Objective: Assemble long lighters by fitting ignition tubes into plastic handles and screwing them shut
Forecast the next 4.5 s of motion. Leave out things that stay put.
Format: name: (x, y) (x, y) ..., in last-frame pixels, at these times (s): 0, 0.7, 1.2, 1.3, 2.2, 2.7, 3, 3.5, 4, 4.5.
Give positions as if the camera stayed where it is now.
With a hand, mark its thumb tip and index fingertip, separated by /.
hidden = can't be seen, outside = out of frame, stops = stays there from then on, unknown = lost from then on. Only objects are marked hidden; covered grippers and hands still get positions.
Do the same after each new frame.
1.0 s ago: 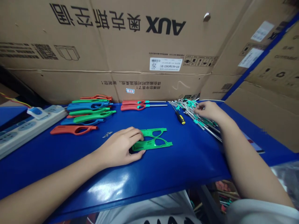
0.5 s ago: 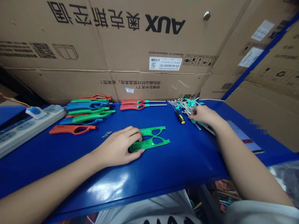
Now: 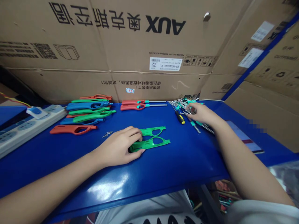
right hand: (187, 116)/(186, 112) (192, 113)/(190, 110) (188, 117)/(190, 116) (186, 115)/(188, 115) (190, 105)/(189, 107) (187, 97)/(191, 101) (192, 93)/(195, 97) (198, 90)/(201, 93) (188, 98)/(193, 100) (198, 88)/(202, 92)

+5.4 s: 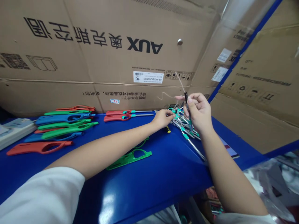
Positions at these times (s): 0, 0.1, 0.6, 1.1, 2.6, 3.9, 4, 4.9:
metal ignition tube with teal collar and wired igniter: (190, 116) (190, 115) (190, 114) (193, 113) (162, 137) (152, 142) (152, 142) (156, 144)
left hand: (177, 116)/(175, 114) (177, 113)/(175, 112) (173, 108)/(171, 108) unknown
right hand: (187, 98)/(190, 101) (187, 97)/(191, 100) (185, 98)/(189, 100) (188, 95)/(189, 101) (153, 124)/(151, 134) (140, 146)/(139, 146) (140, 146)/(139, 146) (146, 134)/(142, 141)

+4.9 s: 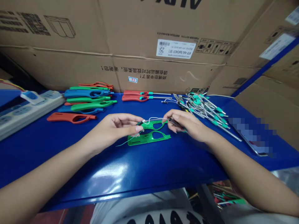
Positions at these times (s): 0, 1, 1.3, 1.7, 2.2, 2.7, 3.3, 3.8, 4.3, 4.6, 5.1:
metal ignition tube with teal collar and wired igniter: (181, 127) (178, 131) (179, 132) (179, 132) (179, 130) (177, 129) (180, 131) (181, 133) (176, 143) (173, 152) (177, 145)
left hand: (144, 131)/(145, 122) (153, 136)/(149, 132) (149, 141)/(152, 140) (147, 144)/(155, 141) (148, 141)/(154, 132) (147, 134)/(150, 128) (152, 139)/(158, 138) (152, 135)/(151, 138) (148, 127)/(148, 128) (149, 129)/(150, 129) (150, 133)/(150, 129)
right hand: (171, 116)/(164, 123) (156, 135)/(159, 134) (156, 140)/(161, 140) (159, 143)/(162, 140) (159, 139)/(166, 138) (160, 134)/(167, 136) (160, 134)/(166, 135) (161, 134)/(167, 135) (156, 145)/(160, 145) (151, 153)/(155, 153) (157, 136)/(159, 140)

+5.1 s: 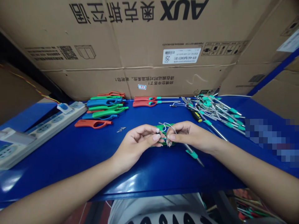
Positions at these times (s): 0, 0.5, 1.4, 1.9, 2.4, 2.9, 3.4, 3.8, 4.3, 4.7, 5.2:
metal ignition tube with teal collar and wired igniter: (187, 147) (185, 153) (183, 142) (182, 141) (181, 144) (182, 144) (183, 144) (182, 147) (185, 155) (186, 155) (190, 152)
left hand: (160, 136)/(160, 132) (163, 137)/(162, 134) (165, 142)/(159, 137) (165, 141)/(159, 138) (166, 142)/(160, 139) (166, 149)/(164, 147) (165, 149)/(165, 145) (166, 148)/(164, 145) (168, 150)/(164, 147) (168, 149)/(165, 147) (166, 148)/(162, 144)
right hand: (167, 139)/(169, 143) (162, 148)/(168, 150) (171, 135)/(168, 126) (167, 143)/(169, 145) (166, 149)/(168, 151) (169, 141)/(159, 135) (168, 142)/(166, 142) (167, 146)/(162, 142) (166, 149)/(164, 150) (165, 149)/(164, 152) (167, 144)/(164, 143)

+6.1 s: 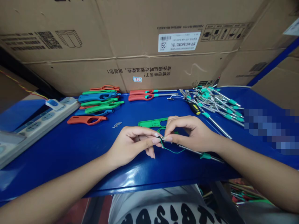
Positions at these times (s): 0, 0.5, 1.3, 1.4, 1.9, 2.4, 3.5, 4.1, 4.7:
metal ignition tube with teal collar and wired igniter: (193, 151) (193, 152) (191, 155) (191, 155) (192, 155) (190, 154) (189, 155) (191, 157) (192, 152)
left hand: (162, 141)/(161, 138) (162, 139)/(160, 136) (159, 132)/(158, 134) (159, 132)/(158, 134) (160, 132)/(159, 136) (160, 133)/(158, 134) (160, 138)/(160, 143) (158, 139)/(158, 144) (161, 147)/(155, 152)
right hand: (164, 141)/(168, 142) (163, 139)/(166, 141) (163, 135)/(167, 137) (164, 134)/(167, 136) (165, 130)/(167, 135) (163, 132)/(165, 134) (167, 137)/(176, 139) (167, 143)/(175, 143) (179, 147)/(184, 148)

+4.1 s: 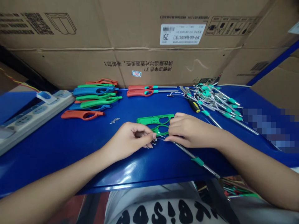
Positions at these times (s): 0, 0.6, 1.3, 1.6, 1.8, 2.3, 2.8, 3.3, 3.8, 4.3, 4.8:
metal ignition tube with teal collar and wired igniter: (190, 154) (191, 150) (187, 136) (187, 132) (186, 128) (186, 130) (185, 132) (184, 129) (183, 132) (181, 133) (180, 135)
left hand: (158, 136)/(157, 141) (160, 145)/(154, 149) (162, 138)/(161, 139) (154, 134)/(157, 134) (152, 133)/(156, 129) (152, 132)/(155, 131) (156, 128)/(157, 128) (159, 135)/(160, 135) (159, 135)/(159, 130) (157, 137)/(159, 134) (155, 138)/(160, 134)
right hand: (166, 140)/(174, 140) (178, 145)/(183, 146) (172, 138)/(173, 136) (172, 135)/(173, 133) (172, 130)/(165, 126) (171, 131)/(161, 128) (170, 136)/(160, 132) (170, 134)/(161, 130) (169, 135)/(160, 134) stops

